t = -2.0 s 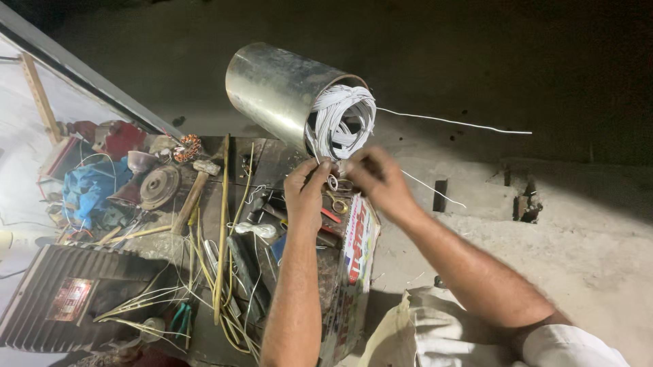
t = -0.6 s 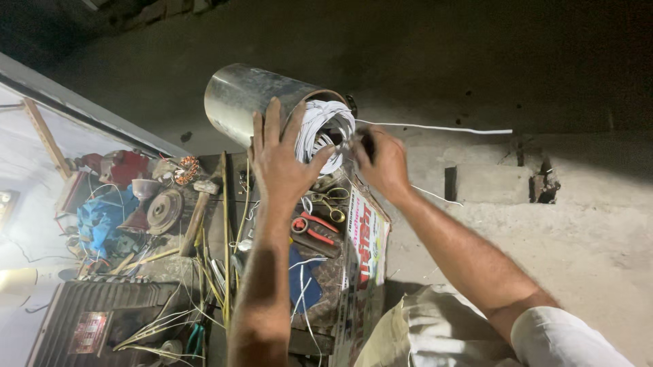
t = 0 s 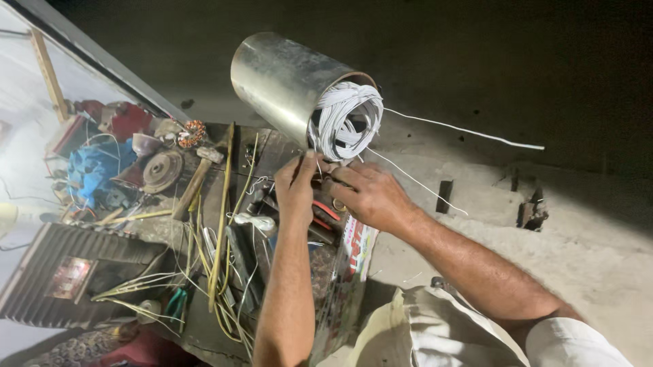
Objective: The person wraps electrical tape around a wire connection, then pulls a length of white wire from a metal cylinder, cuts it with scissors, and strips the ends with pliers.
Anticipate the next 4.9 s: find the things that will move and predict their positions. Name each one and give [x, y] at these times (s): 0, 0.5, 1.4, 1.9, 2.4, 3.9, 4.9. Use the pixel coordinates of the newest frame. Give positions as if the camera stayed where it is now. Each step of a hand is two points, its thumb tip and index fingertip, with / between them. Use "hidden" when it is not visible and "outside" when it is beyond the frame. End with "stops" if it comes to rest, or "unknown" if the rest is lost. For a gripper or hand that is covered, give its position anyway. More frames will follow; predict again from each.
long white lead wire: [318, 166] [352, 181] [387, 216] [395, 226] [381, 191] [392, 208] [432, 154]
loose white wire piece: [250, 285] [250, 285] [250, 285] [250, 285] [250, 285] [250, 285] [295, 333]
left hand: [309, 154]/[318, 158] [330, 148]/[331, 145] [333, 153]/[333, 152] [344, 168]/[347, 166] [411, 245]/[415, 237] [428, 268]/[444, 258] [278, 324]/[273, 321]
right hand: [344, 198]/[331, 185] [361, 224]/[371, 199] [433, 296]/[440, 277] [472, 199]/[472, 182] [324, 142]/[318, 131] [368, 172]/[363, 183] [363, 255]/[362, 250]

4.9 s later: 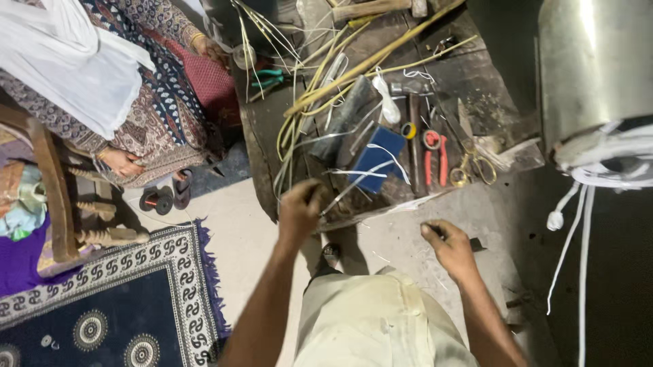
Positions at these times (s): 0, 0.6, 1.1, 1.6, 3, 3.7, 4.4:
brass-handled scissors: [464, 153] [464, 153] [464, 153] [464, 153] [466, 230] [554, 360] [510, 292]
short white lead wire: [564, 250] [564, 250] [564, 250] [564, 250] [564, 250] [545, 251] [545, 233]
left hand: [324, 190]/[322, 183] [317, 126]/[307, 116] [319, 135]/[309, 124] [279, 84]/[279, 72] [486, 216]/[494, 211] [513, 294]/[519, 300] [489, 287]/[490, 290]
right hand: [422, 228]/[423, 223] [398, 260]/[399, 260] [396, 254]/[399, 254] [398, 246]/[401, 244] [454, 246]/[464, 249] outside [522, 333]/[543, 325]

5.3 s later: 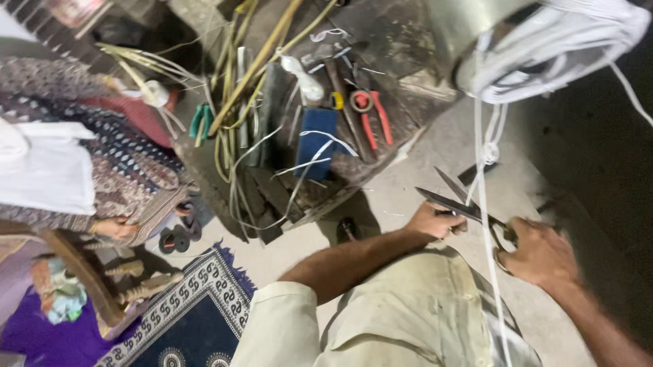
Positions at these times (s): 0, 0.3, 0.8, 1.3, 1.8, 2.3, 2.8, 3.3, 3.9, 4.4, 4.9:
brass-handled scissors: [476, 215] [480, 217] [441, 245] [469, 268] [540, 275] [581, 234] [598, 296] [558, 280] [579, 238] [649, 201] [576, 227]
short white lead wire: [488, 158] [522, 150] [522, 150] [522, 150] [522, 150] [522, 150] [522, 150] [522, 150] [522, 150] [522, 150] hidden
white lead wire: [631, 94] [631, 94] [631, 94] [631, 94] [633, 174] [618, 165] [591, 172] [612, 174] [595, 174] [588, 169] [581, 157]
left hand: [469, 215]/[470, 219] [461, 223]/[468, 219] [324, 93]/[325, 85] [450, 209]/[477, 205] [651, 215]/outside [644, 202]/outside [647, 239]/outside outside [625, 217]/[645, 215] [645, 196]/outside [624, 229]/[638, 207]
right hand: [498, 255]/[509, 239] [491, 250]/[500, 241] [436, 273]/[439, 269] [439, 274]/[445, 282] [491, 284]/[514, 285] [524, 251]/[569, 258] [527, 290]/[546, 288] [499, 283]/[527, 285] [511, 245]/[535, 265] outside [528, 242]/[553, 268]

